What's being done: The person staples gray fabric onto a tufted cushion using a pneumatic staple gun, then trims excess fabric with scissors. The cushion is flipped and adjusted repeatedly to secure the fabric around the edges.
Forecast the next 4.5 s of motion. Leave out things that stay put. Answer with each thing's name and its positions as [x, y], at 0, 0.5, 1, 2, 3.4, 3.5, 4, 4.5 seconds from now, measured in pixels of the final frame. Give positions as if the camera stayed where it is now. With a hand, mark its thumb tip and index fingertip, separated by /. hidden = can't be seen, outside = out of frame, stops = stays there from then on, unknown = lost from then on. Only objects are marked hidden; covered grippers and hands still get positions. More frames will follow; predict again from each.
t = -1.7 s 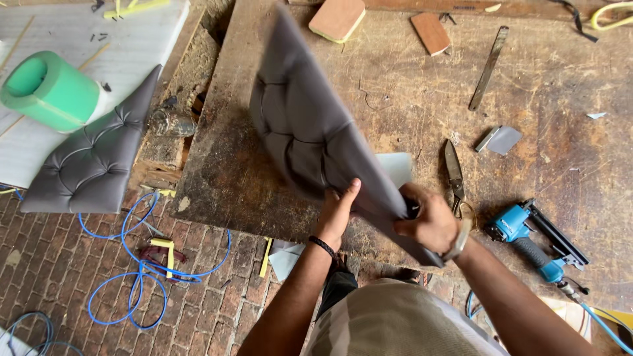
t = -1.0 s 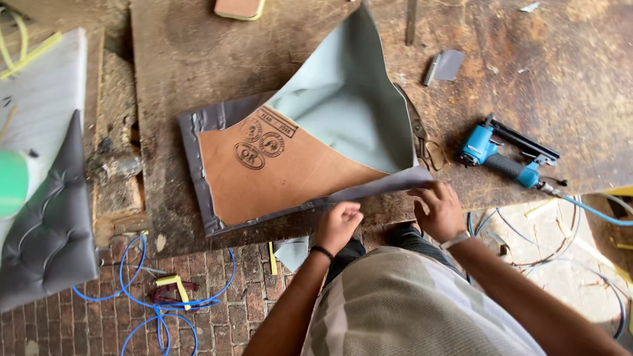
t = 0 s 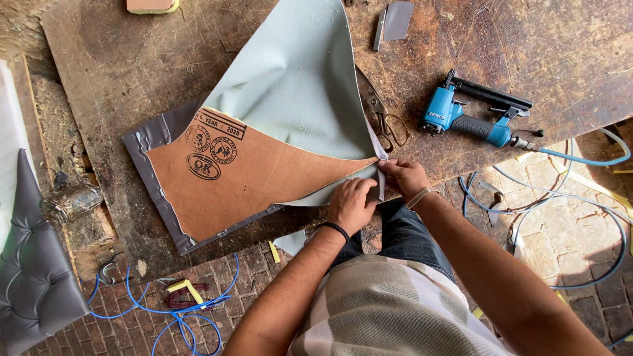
gray tufted cushion with plywood back: [247, 173] [249, 174] [243, 164] [228, 179] [234, 170] stops
blue pneumatic staple gun: [470, 112] [470, 112] [470, 112] [450, 164] [378, 221] [381, 223] [380, 225] [369, 225]
left hand: [374, 202]/[374, 185] [375, 187]/[372, 183] [363, 163]/[354, 165] [358, 160]/[353, 160] [367, 178]/[358, 177] stops
right hand: [385, 163]/[384, 167] [386, 162]/[381, 162] [378, 165]/[379, 163] [443, 191]/[463, 185] [369, 248]/[376, 250] [373, 248]/[380, 248] [371, 251]/[378, 252] [361, 249]/[368, 251]

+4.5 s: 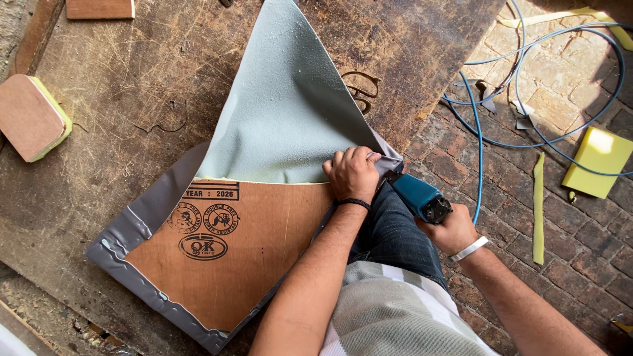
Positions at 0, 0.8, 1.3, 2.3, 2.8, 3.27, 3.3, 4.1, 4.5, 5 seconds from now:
gray tufted cushion with plywood back: [247, 233] [254, 233] [253, 229] [265, 216] [265, 216] [258, 218] [259, 217] [282, 214] [275, 196] [275, 193]
blue pneumatic staple gun: [418, 196] [421, 195] [395, 214] [384, 210] [363, 231] [348, 253] [348, 251] [499, 3] outside outside
large metal scissors: [359, 93] [359, 93] [359, 93] [359, 93] [359, 93] [359, 93] [359, 93] [359, 93] [401, 60] [380, 51]
left hand: [378, 150]/[369, 153] [363, 186]/[348, 194] [361, 173]/[343, 184] [337, 211]/[323, 216] [317, 207]/[312, 197] [298, 200]/[303, 198] [297, 200]/[303, 197] [408, 137]/[381, 111] [405, 128]/[402, 121] [406, 125]/[401, 121]
right hand: [418, 220]/[425, 217] [418, 227]/[426, 222] [399, 240]/[408, 235] [389, 229]/[395, 218] [379, 249]/[369, 230] [370, 264]/[355, 240] [370, 264]/[356, 241] [485, 36]/outside [385, 74]/[370, 59] [376, 68]/[371, 38]

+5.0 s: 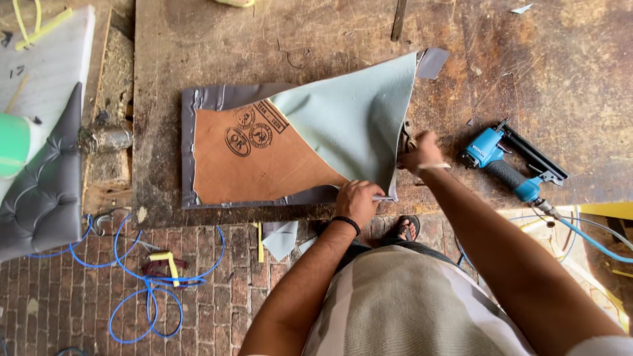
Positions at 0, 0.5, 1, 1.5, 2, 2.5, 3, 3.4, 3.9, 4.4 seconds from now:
gray tufted cushion with plywood back: [272, 150] [272, 152] [275, 152] [280, 158] [280, 159] [281, 162] [266, 161] [259, 152] [281, 150] [283, 150]
large metal scissors: [407, 140] [457, 217] [421, 197] [420, 193] [412, 192] [356, 193] [409, 212] [415, 201] [419, 184] [411, 176]
left hand: [380, 200]/[381, 195] [383, 195]/[380, 193] [386, 192]/[385, 191] [390, 188]/[391, 186] [402, 184]/[403, 184] [411, 179]/[413, 178] [335, 126]/[345, 112] [395, 147]/[392, 152] [412, 150]/[410, 154] [424, 142]/[423, 145]
right hand: [404, 156]/[421, 139] [473, 245]/[486, 235] [442, 214]/[445, 188] [435, 209]/[448, 191] [418, 202]/[425, 187] [396, 215]/[405, 206] [402, 240]/[425, 236] [406, 229]/[435, 224] [421, 209]/[444, 207] [411, 194]/[428, 193]

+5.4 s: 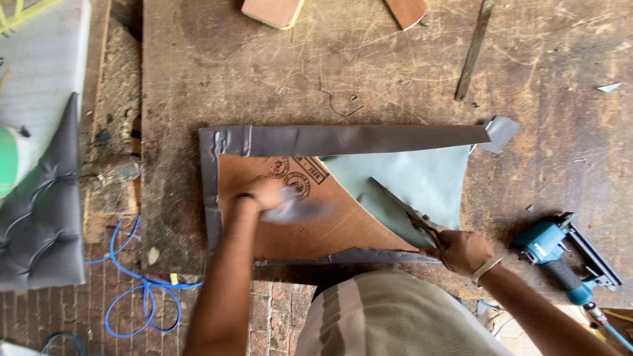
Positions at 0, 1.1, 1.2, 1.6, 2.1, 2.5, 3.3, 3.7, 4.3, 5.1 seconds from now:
gray tufted cushion with plywood back: [302, 203] [306, 201] [311, 203] [308, 200] [310, 199] [310, 203] [310, 198] [312, 194] [321, 197] [325, 196]
large metal scissors: [415, 218] [392, 190] [389, 189] [373, 168] [352, 147] [351, 140] [341, 132] [294, 98] [355, 116] [448, 146]
narrow gray fabric strip: [297, 211] [212, 231] stops
large gray fabric piece with pale backing: hidden [417, 137] [419, 122] [428, 134] [429, 123] [435, 129] [392, 95] [359, 71] [387, 38] [61, 115]
left hand: [291, 194]/[279, 192] [396, 91]/[401, 80] [396, 81]/[398, 71] [405, 98]/[408, 97] [407, 108]/[415, 109] [419, 117]/[427, 114] [427, 101]/[436, 94] [434, 84]/[443, 75] [319, 58]/[320, 51] [297, 160]/[287, 134]
right hand: [423, 250]/[440, 249] [391, 218]/[410, 219] [390, 221]/[414, 223] [377, 204]/[396, 198] [374, 176]/[387, 170] [369, 164]/[380, 157] [355, 148]/[364, 141] [344, 118]/[349, 108] [361, 134]/[379, 137] [441, 171]/[441, 166]

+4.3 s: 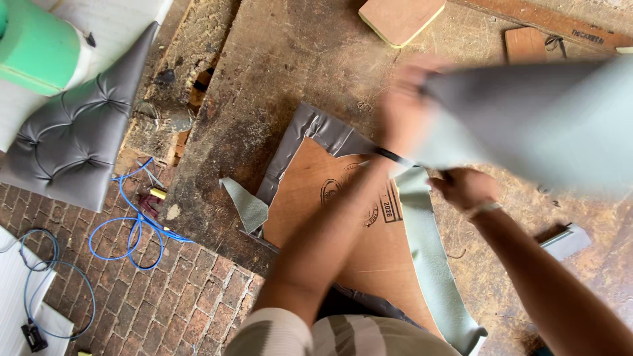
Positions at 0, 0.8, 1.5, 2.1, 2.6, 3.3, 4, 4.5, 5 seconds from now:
gray tufted cushion with plywood back: [361, 225] [372, 235] [363, 242] [363, 259] [357, 250] [354, 243] [382, 271] [399, 329] [357, 312]
large metal scissors: [440, 176] [534, 198] stops
large gray fabric piece with pale backing: [524, 124] outside stops
left hand: [428, 99]/[431, 91] [368, 204]/[367, 172] [331, 321]/[335, 314] [355, 301]/[370, 290] [356, 296]/[354, 294] [358, 333]/[382, 317] [348, 355]/[387, 329] outside/[416, 351] [394, 300]/[422, 290]
right hand: [428, 183]/[444, 191] [499, 258]/[500, 253] [387, 324]/[387, 305] [369, 321]/[363, 302] [370, 317]/[381, 316] [375, 320]/[376, 318] [427, 333]/[422, 332] outside/[457, 352] [426, 335]/[431, 320]

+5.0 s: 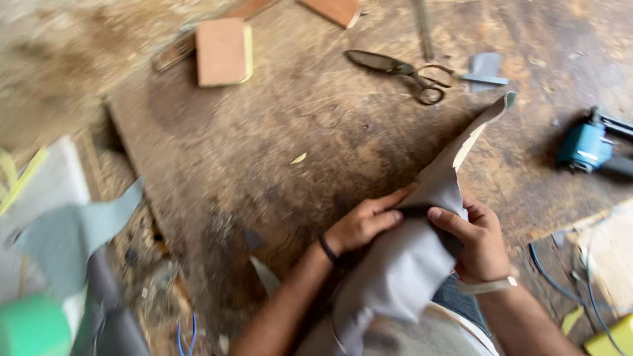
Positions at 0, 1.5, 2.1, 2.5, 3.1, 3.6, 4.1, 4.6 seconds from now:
gray tufted cushion with plywood back: [410, 252] [421, 243] [414, 227] [398, 209] [375, 219] [372, 218] [377, 223] [379, 218]
blue pneumatic staple gun: [596, 145] [596, 145] [596, 145] [596, 145] [596, 145] [579, 122] [512, 199] [528, 207]
left hand: [397, 217]/[413, 191] [396, 229]/[428, 213] [392, 192]/[408, 174] [395, 172]/[401, 151] [408, 170]/[390, 170] [403, 173]/[380, 177] [407, 173]/[385, 176] [413, 168]/[392, 171]
right hand: [436, 214]/[431, 202] [482, 234]/[466, 238] [443, 203]/[439, 190] [423, 196]/[412, 181] [404, 192]/[398, 204] [549, 151]/[582, 114] [484, 219]/[467, 199] [491, 226]/[472, 206]

